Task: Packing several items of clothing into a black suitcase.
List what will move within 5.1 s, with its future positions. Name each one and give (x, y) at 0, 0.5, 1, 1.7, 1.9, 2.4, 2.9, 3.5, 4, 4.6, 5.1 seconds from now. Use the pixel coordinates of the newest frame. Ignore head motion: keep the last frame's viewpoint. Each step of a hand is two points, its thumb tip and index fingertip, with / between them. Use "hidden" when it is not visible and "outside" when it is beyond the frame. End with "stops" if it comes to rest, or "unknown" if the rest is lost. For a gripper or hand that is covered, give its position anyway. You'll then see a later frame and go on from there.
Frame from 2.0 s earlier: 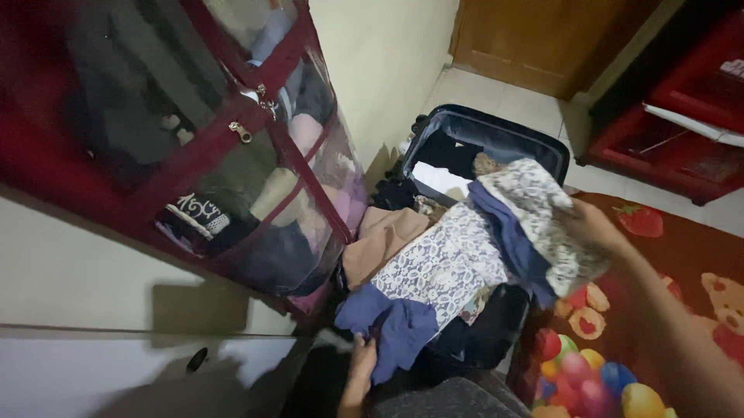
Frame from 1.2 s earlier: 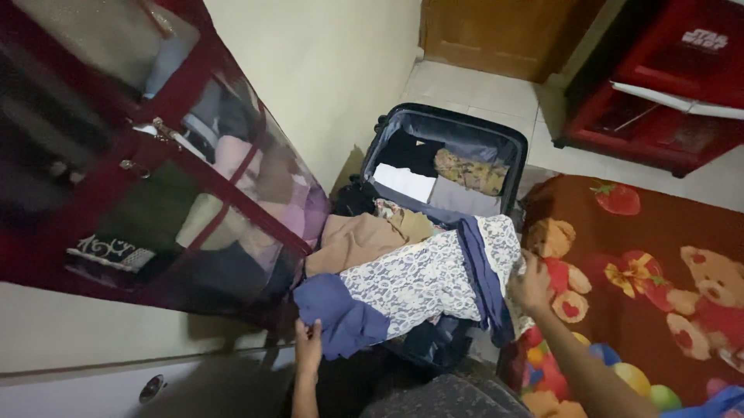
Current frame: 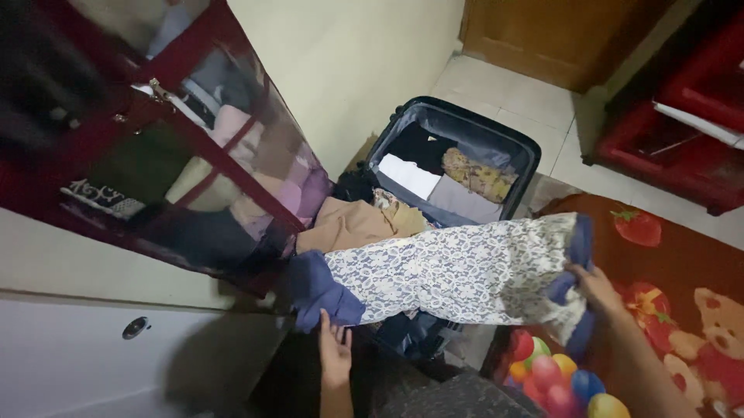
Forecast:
white lace dress with blue trim: (448, 275) (458, 277) (455, 277) (484, 276) (483, 276) (481, 273) (489, 249) (481, 250) (480, 253) (440, 232) (426, 244)
left hand: (323, 312)/(329, 312) (318, 301)/(318, 297) (305, 303)/(306, 292) (413, 304)/(418, 271) (422, 307)/(421, 264) (442, 310)/(420, 258) (419, 316)/(417, 265) (414, 290)/(405, 265) (391, 279)/(342, 271) (344, 293)/(339, 283) (355, 293)/(352, 287)
right hand: (565, 264)/(562, 267) (592, 260)/(588, 265) (591, 252)/(587, 256) (579, 252)/(575, 255) (573, 252)/(569, 254) (566, 251)/(562, 248) (563, 202)/(561, 203) (554, 201)/(550, 189) (570, 214)/(567, 207) (528, 171)/(528, 168) (428, 254)/(423, 241)

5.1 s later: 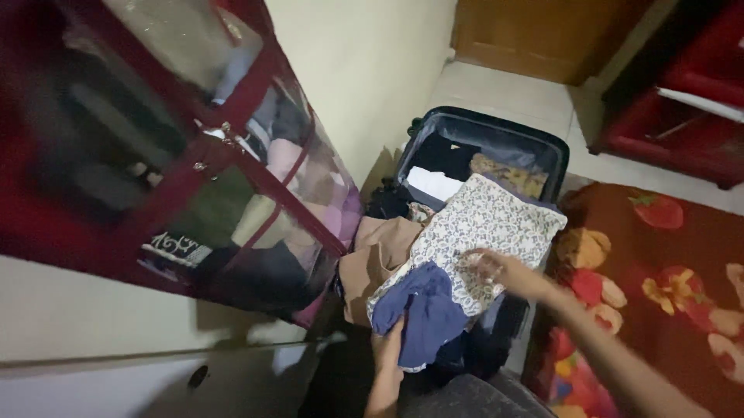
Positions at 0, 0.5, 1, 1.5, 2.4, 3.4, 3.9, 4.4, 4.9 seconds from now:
left hand: (402, 315)/(396, 309) (390, 323)/(389, 318) (395, 322)/(390, 311) (400, 317)/(378, 316) (435, 300)/(416, 290) (433, 293)/(425, 290) (427, 286)/(431, 281) (433, 281)/(437, 278) (433, 280)/(424, 272)
right hand: (476, 267)/(466, 254) (424, 324)/(422, 305) (426, 302)/(442, 273) (405, 354)/(414, 310) (449, 285)/(454, 291) (446, 314)/(439, 272) (465, 302)/(460, 277) (457, 284)/(469, 272) (438, 312)/(447, 269)

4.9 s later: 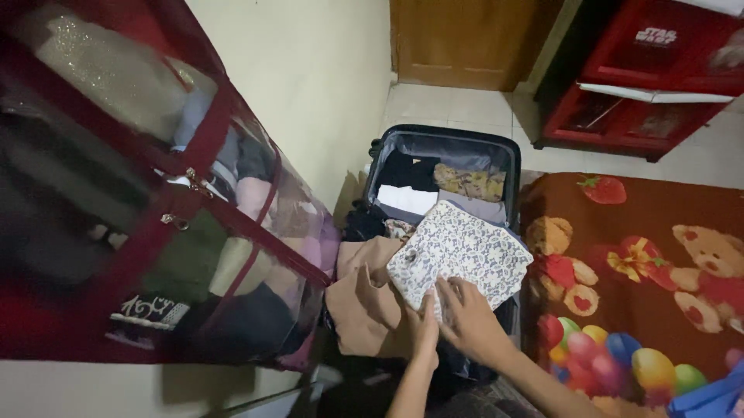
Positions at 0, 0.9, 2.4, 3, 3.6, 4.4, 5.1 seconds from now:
white lace dress with blue trim: (459, 260) (457, 289) (446, 297) (456, 291) (460, 293) (430, 309) (455, 285)
left hand: (428, 291)/(417, 285) (411, 292)/(434, 291) (389, 294)/(418, 274) (382, 300)/(406, 283) (406, 298)/(421, 292) (408, 297)/(413, 290) (465, 310)/(433, 284)
right hand: (439, 324)/(440, 278) (456, 313)/(460, 278) (494, 278)/(469, 271) (542, 247)/(482, 244) (471, 266)/(437, 254) (424, 293)/(431, 259) (472, 259)/(441, 269)

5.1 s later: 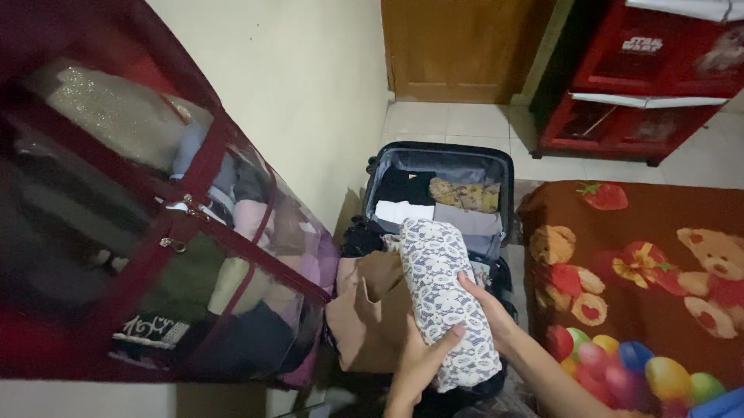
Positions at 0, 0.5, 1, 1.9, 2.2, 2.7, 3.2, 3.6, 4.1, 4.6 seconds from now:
white lace dress with blue trim: (448, 302) (454, 295) (497, 191) (468, 182) (463, 177) (467, 170) (464, 163) stops
left hand: (457, 327)/(426, 301) (467, 323)/(438, 299) (462, 268)/(459, 261) (478, 251)/(462, 248) (476, 245)/(461, 246) (477, 250)/(460, 249) (476, 250)/(460, 243) (475, 242)/(461, 240) (473, 242)/(458, 237) (472, 235)/(458, 231)
right hand: (462, 275)/(434, 286) (470, 298)/(459, 286) (506, 195)/(521, 172) (471, 171)/(467, 168) (472, 170)/(469, 166) (480, 162)/(460, 155) (444, 172)/(431, 153) (442, 165)/(430, 156) (446, 178)/(431, 165) (481, 211)/(466, 194)

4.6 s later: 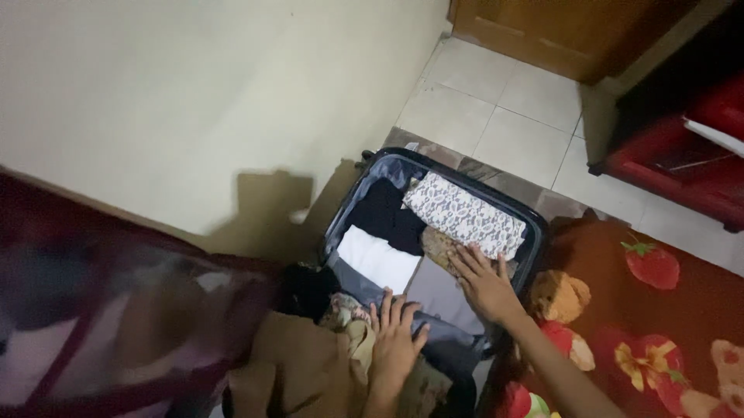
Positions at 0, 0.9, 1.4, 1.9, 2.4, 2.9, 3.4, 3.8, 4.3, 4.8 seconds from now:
tan garment: (296, 366) (296, 366) (296, 369) (290, 389) outside outside hidden (372, 318) (373, 340) (374, 332)
left hand: (427, 327)/(417, 309) outside/(311, 411) (306, 403)/(292, 370) (306, 410)/(299, 391) outside/(163, 394) outside unknown
right hand: (461, 286)/(451, 258) (434, 369)/(434, 340) (416, 402)/(420, 373) (373, 408)/(368, 367) outside/(238, 393) (356, 382)/(379, 350) unknown

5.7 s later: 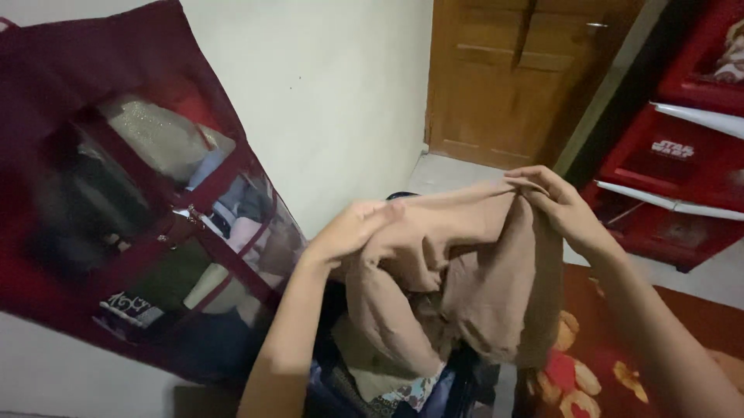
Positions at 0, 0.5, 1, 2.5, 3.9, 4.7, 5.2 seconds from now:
tan garment: (453, 273) (406, 217) (401, 210) (391, 240) (450, 210) (426, 212) (451, 220)
left hand: (399, 210)/(404, 234) (394, 67)/(410, 66) (354, 68)/(363, 62) (326, 127)/(319, 103) (306, 131)/(262, 104) (314, 126)/(269, 104) (320, 122)/(262, 87)
right hand: (524, 194)/(509, 179) (472, 273)/(470, 251) (497, 269)/(514, 237) (487, 283)/(480, 280) (595, 201)/(579, 203) (574, 201)/(566, 209) (614, 224)/(602, 222)

